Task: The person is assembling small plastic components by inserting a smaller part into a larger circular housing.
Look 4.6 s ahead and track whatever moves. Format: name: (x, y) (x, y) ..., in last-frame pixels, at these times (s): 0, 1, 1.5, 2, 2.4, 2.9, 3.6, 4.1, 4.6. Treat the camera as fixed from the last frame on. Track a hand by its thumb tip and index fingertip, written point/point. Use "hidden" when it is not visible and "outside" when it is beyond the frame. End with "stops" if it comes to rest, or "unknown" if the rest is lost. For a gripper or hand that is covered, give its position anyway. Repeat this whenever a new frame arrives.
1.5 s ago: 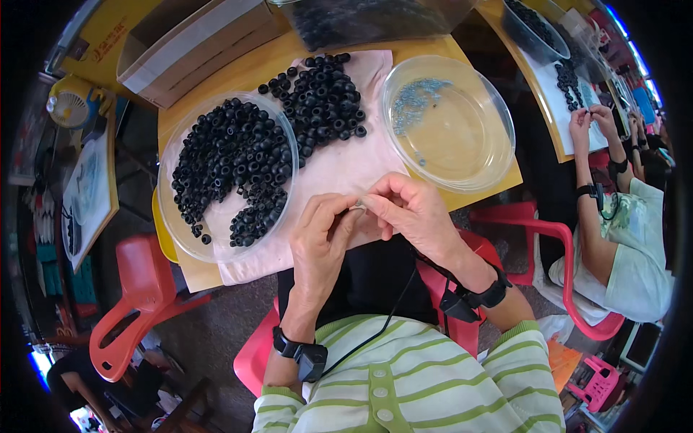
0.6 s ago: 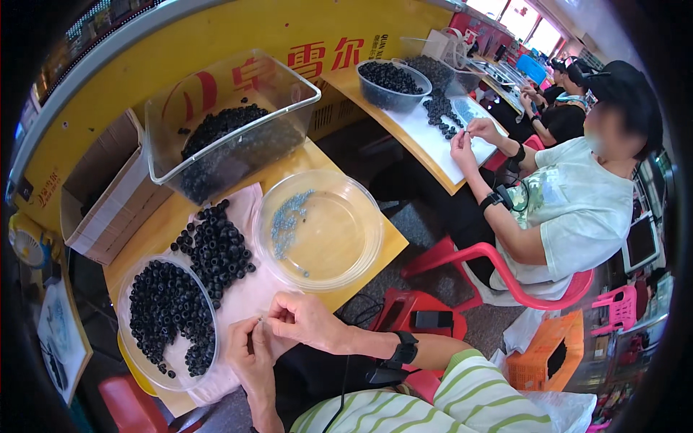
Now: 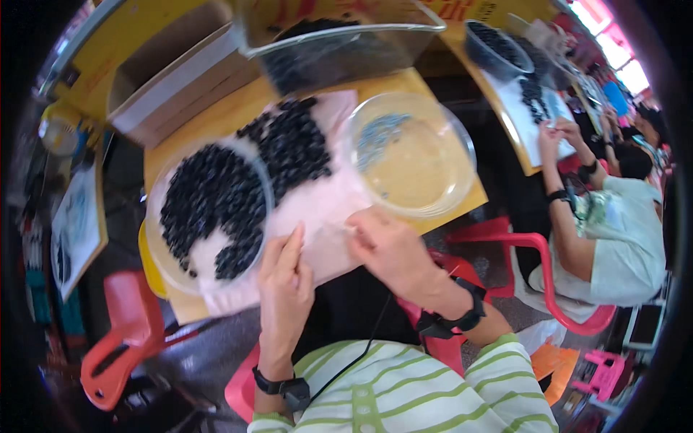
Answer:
black round plastic housing: hidden (325, 281) (321, 281) (292, 288) (286, 351) (291, 341) (311, 270) (320, 260) (304, 252)
small metal spring: (349, 228) (327, 280) (325, 280) hidden hidden hidden hidden hidden hidden
small black plastic insert: hidden hidden hidden hidden hidden hidden (310, 252) (320, 241) hidden
left hand: (303, 254)/(299, 222) (321, 291)/(317, 268) (317, 291)/(315, 269) (286, 298)/(288, 277) (280, 359)/(280, 338) (290, 354)/(283, 333) (311, 278)/(305, 262) (316, 268)/(310, 253) (297, 257)/(297, 246)
right hand: (355, 239)/(357, 229) (338, 283)/(331, 273) (332, 288)/(326, 274) (306, 293)/(277, 287) (239, 232)/(239, 229) (240, 241)/(235, 239) (320, 247)/(316, 240) (330, 236)/(328, 236) (324, 250)/(326, 238)

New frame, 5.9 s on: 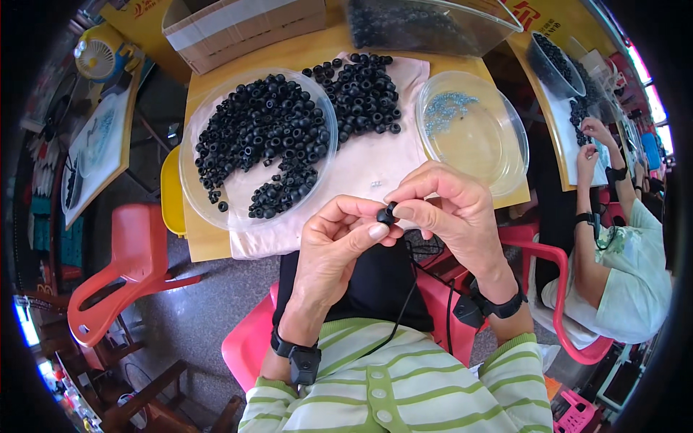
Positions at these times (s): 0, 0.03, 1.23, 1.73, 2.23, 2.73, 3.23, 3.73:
black round plastic housing: hidden hidden hidden hidden hidden (339, 215) (372, 230) (381, 236)
small metal spring: (377, 184) (377, 184) (377, 184) (377, 184) (380, 186) (384, 187) (396, 228) hidden
left hand: (378, 226)/(377, 208) (378, 227)/(377, 209) (320, 179)/(323, 164) (292, 165)/(283, 155) (294, 182)/(292, 159) (333, 227)/(338, 201) (369, 243)/(366, 213) (378, 247)/(372, 225)
right hand: (403, 207)/(395, 203) (402, 208)/(395, 204) (429, 79)/(429, 58) (447, 5)/(456, 1) (388, 199)/(382, 189) (389, 196)/(390, 188) (407, 230)/(406, 220) (398, 241)/(392, 226)

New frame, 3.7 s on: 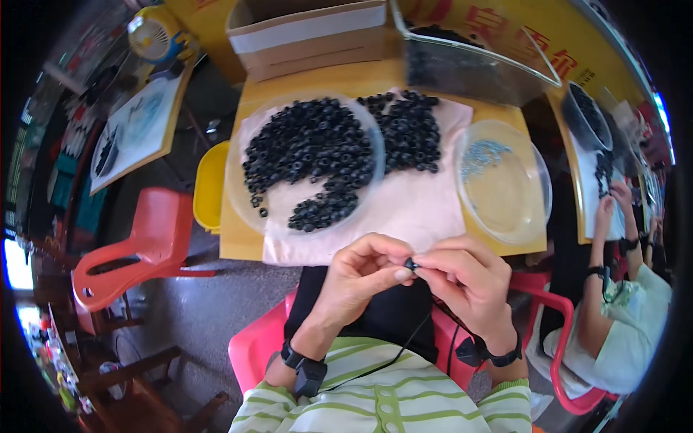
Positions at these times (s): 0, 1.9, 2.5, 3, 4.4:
black round plastic housing: (409, 264) (395, 241) (391, 235) (436, 224) (400, 235)
left hand: (404, 274)/(403, 254) (388, 245)/(387, 229) (387, 238)/(387, 214) (431, 233)/(430, 212) (376, 237)/(383, 215)
right hand: (424, 271)/(422, 257) (432, 241)/(445, 237) (431, 238)/(438, 223) (463, 226)/(460, 214) (419, 252)/(430, 237)

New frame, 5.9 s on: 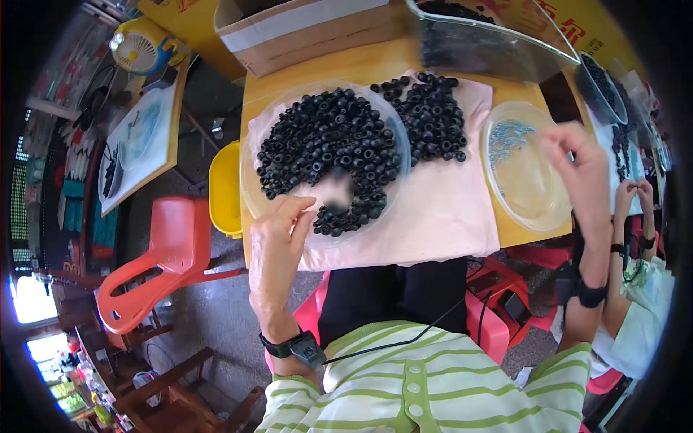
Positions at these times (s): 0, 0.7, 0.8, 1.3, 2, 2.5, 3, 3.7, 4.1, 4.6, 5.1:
black round plastic housing: hidden hidden hidden hidden hidden hidden hidden hidden (351, 204) (388, 216) (421, 239)
left hand: (309, 214)/(309, 202) (324, 209)/(324, 195) (318, 210)/(320, 198) (351, 212)/(351, 194) (342, 216)/(353, 199) (355, 219)/(367, 204) (344, 219)/(351, 204) (363, 207)/(367, 191) (352, 216)/(348, 195) (385, 227)/(391, 200) (415, 248)/(413, 219)
right hand: (547, 142)/(545, 134) (503, 191)/(505, 181) (500, 192)/(504, 182) (506, 185)/(507, 182) (496, 181)/(503, 176) (485, 214)/(491, 206) (425, 237)/(427, 225) (446, 235)/(445, 223) (459, 229)/(455, 216) (456, 227)/(453, 212) (444, 241)/(443, 234)

